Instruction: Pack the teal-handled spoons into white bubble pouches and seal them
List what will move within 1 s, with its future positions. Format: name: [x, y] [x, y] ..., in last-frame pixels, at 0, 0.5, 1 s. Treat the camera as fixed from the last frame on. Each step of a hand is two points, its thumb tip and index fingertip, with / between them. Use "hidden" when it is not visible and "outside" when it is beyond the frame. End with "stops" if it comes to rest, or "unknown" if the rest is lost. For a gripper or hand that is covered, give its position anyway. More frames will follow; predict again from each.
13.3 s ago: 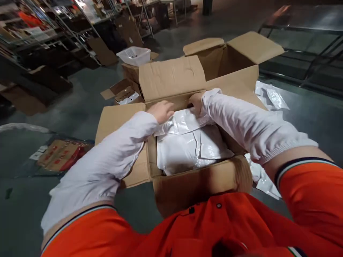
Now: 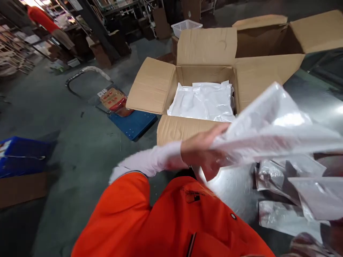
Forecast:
white bubble pouch: [276, 130] [203, 89] hidden
white bubble pouch: hidden [271, 69] [208, 89]
left hand: [224, 154]/[231, 130] [197, 87]/[198, 84] [183, 69]/[181, 71]

